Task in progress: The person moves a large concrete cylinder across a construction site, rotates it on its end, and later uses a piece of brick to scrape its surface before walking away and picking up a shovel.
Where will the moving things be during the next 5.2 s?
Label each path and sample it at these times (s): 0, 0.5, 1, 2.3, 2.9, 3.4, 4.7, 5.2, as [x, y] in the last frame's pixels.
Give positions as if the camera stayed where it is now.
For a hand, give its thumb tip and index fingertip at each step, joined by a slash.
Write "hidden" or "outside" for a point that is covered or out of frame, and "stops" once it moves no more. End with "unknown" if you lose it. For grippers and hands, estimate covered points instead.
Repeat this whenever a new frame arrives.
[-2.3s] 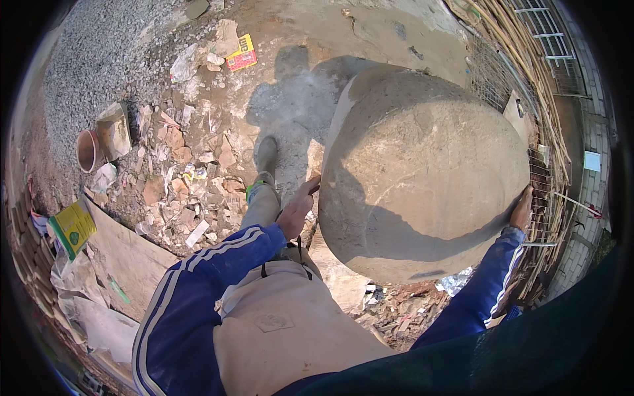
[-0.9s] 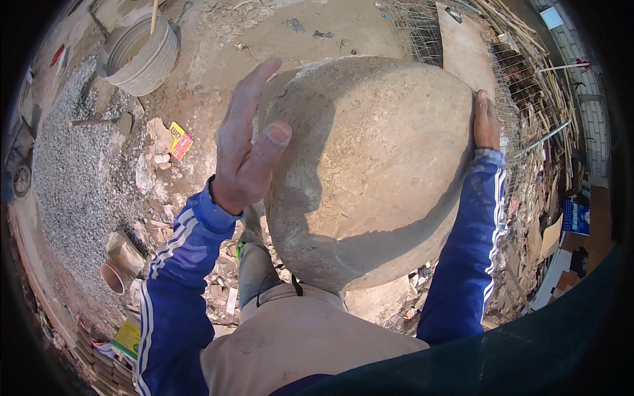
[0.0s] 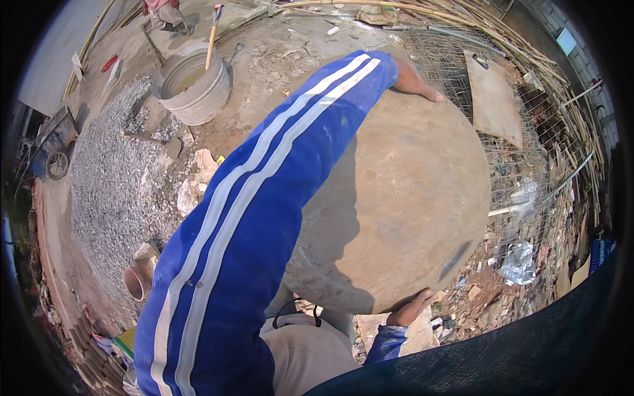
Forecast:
large cement-coated barrel: [381, 198] [326, 183] [261, 170] [184, 144] [179, 142] [175, 138] [195, 140] [139, 190]
left hand: [438, 101]/[415, 87] [277, 91]/[273, 69] [180, 230]/[167, 206] [187, 308]/[182, 311] [237, 352]/[241, 355] [162, 319]/[161, 322] [154, 48]/[155, 41] [88, 138]/[95, 125]
right hand: [432, 293]/[434, 288] [445, 243]/[451, 237] [363, 84]/[369, 71] [165, 40]/[175, 46] [244, 179]/[258, 162] [175, 162]/[191, 138] [158, 285]/[164, 297] [173, 279]/[184, 283]

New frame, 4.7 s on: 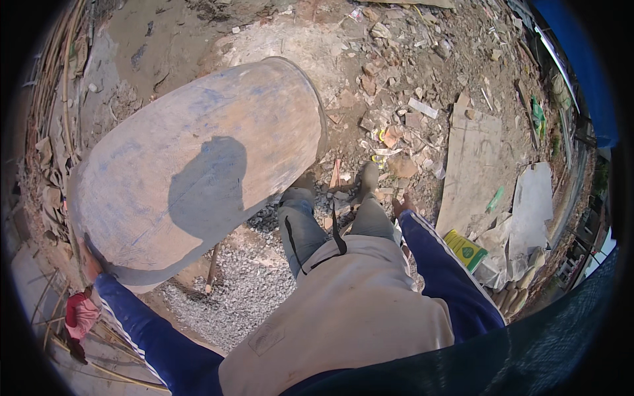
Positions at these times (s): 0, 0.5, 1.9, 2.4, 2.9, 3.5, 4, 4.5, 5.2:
large cement-coated barrel: [198, 168] [244, 184] [411, 147] [390, 127] [380, 139] [404, 149] [382, 169] stops
broken reddish brick chunk: [413, 121] [413, 121] [413, 121] [413, 121] [409, 120] [515, 162] [485, 271] [460, 260] [402, 155]
left hand: [87, 243]/[86, 252] [156, 293]/[137, 279] [470, 170]/[479, 145] [484, 181]/[469, 180] [473, 159]/[462, 151] [498, 198]/[486, 185] [464, 291]/[456, 245] [330, 299]/[320, 290] [364, 270]/[357, 272]
right hand: [392, 199]/[406, 193] [383, 154]/[383, 144] [446, 176]/[445, 175] [425, 130]/[430, 125] [408, 125]/[414, 118] [507, 169]/[506, 155] [477, 278]/[486, 245] [451, 245]/[497, 233] [408, 156]/[404, 116]

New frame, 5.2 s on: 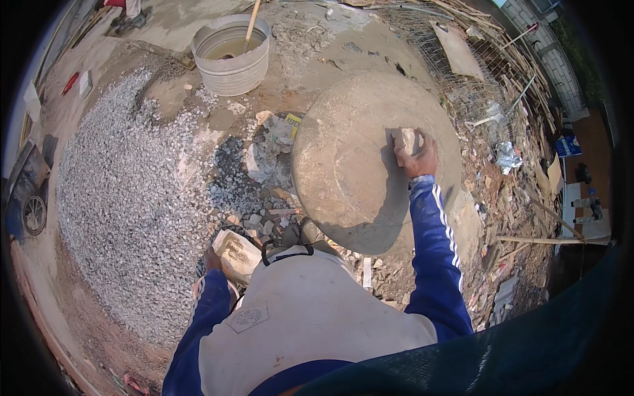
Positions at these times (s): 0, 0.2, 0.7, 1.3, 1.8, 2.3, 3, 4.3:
large cement-coated barrel: [374, 161] [374, 161] [374, 161] [370, 163] [365, 169] stops
broken reddish brick chunk: [407, 142] [471, 96] [433, 108] [507, 61] [400, 82] [344, 83] [294, 70] [312, 217]
left hand: [214, 250]/[209, 244] [211, 252]/[203, 242] [239, 243]/[232, 232] [301, 201]/[290, 185] [309, 208]/[296, 186] [176, 216]/[183, 224] [191, 234]/[195, 238] [245, 327]/[248, 325]
right hand: [406, 148]/[423, 133] [470, 104]/[484, 97] [427, 112]/[443, 99] [484, 56]/[515, 53] [394, 87]/[409, 71] [341, 88]/[354, 60] [287, 106]/[299, 50] [318, 224]/[303, 203]

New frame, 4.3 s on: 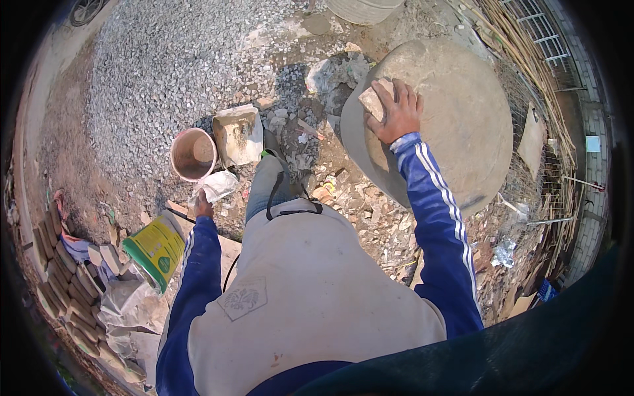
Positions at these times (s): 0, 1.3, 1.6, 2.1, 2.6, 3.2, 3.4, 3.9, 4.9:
large cement-coated barrel: [431, 127] [431, 127] [431, 127] [430, 128] [436, 131] [436, 132] [436, 126] [430, 127] [447, 137]
broken reddish brick chunk: [378, 99] [483, 238] [416, 185] [515, 251] [463, 205] [501, 184] [501, 180] [555, 160] [504, 104]
left hand: [202, 191]/[205, 194] [315, 115]/[308, 109] [355, 80]/[346, 73] [361, 90]/[351, 81] [365, 93]/[358, 88] [359, 135]/[348, 130] [359, 141]/[350, 132] [348, 160]/[340, 149] [447, 208]/[423, 203]
right hand: [373, 115]/[379, 84] [451, 225]/[493, 234] [400, 194]/[428, 185] [497, 229]/[521, 250] [453, 205]/[473, 204] [493, 185]/[509, 179] [492, 185]/[507, 177] [540, 166]/[559, 160] [504, 108]/[510, 91]

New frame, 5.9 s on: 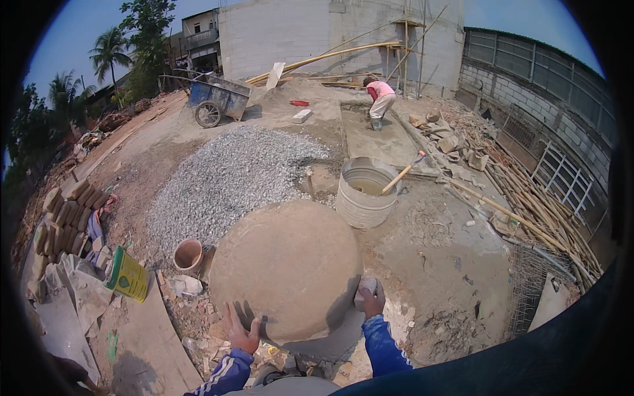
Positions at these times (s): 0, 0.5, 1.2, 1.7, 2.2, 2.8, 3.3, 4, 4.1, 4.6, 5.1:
large cement-coated barrel: [287, 272] [293, 277] [291, 278] [280, 270] [253, 269] [239, 271] [287, 264] [297, 254] [296, 256] [301, 257] [314, 269]
broken reddish brick chunk: [368, 290] [448, 296] [369, 276] [353, 249] [314, 233] [350, 209] [424, 291] [340, 320] [337, 336] [305, 350] [248, 346]
left hand: [261, 322]/[234, 305] [291, 322]/[278, 299] [244, 292]/[237, 273] [236, 299]/[231, 281] [200, 304]/[189, 285] [239, 323]/[222, 303] [278, 291]/[268, 268] [238, 240]/[237, 235] [235, 239]/[235, 236] [266, 192]/[270, 203] [302, 188]/[308, 196]
right hand: [364, 292]/[374, 284] [440, 290]/[449, 288] [377, 272]/[382, 270] [382, 246]/[386, 242] [346, 219]/[350, 215] [354, 204]/[353, 203] [430, 288]/[429, 286] [350, 328]/[356, 330] [348, 337]/[354, 336] [310, 358]/[314, 356] [242, 353]/[250, 355]

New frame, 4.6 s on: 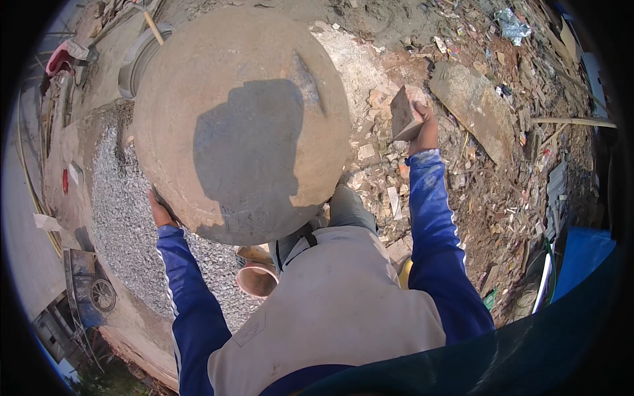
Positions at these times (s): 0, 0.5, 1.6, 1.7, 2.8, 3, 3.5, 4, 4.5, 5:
large cement-coated barrel: [241, 127] [258, 109] [269, 113] [278, 121] [299, 142] [298, 136] [317, 49] [297, 22] [315, 66] [261, 97]
broken reddish brick chunk: [407, 113] [403, 187] [370, 258] [337, 250] [283, 249] [287, 247] [381, 146] [389, 25] [276, 84] [337, 182]
left hand: [149, 193]/[163, 184] [139, 134]/[150, 125] [133, 105]/[147, 93] [140, 87]/[160, 76] [206, 80]/[216, 59] [199, 75]/[210, 53] [197, 10]/[208, 3] [177, 18]/[184, 9] [232, 16]/outside [166, 148]/[143, 130]
right hand: [422, 106]/[414, 103] [419, 194]/[415, 184] [373, 260]/[375, 251] [345, 263]/[350, 257] [288, 251]/[293, 243] [292, 250]/[300, 242] [360, 139]/[397, 155] [354, 28]/[417, 41] [261, 117]/[287, 71] [330, 180]/[346, 178]

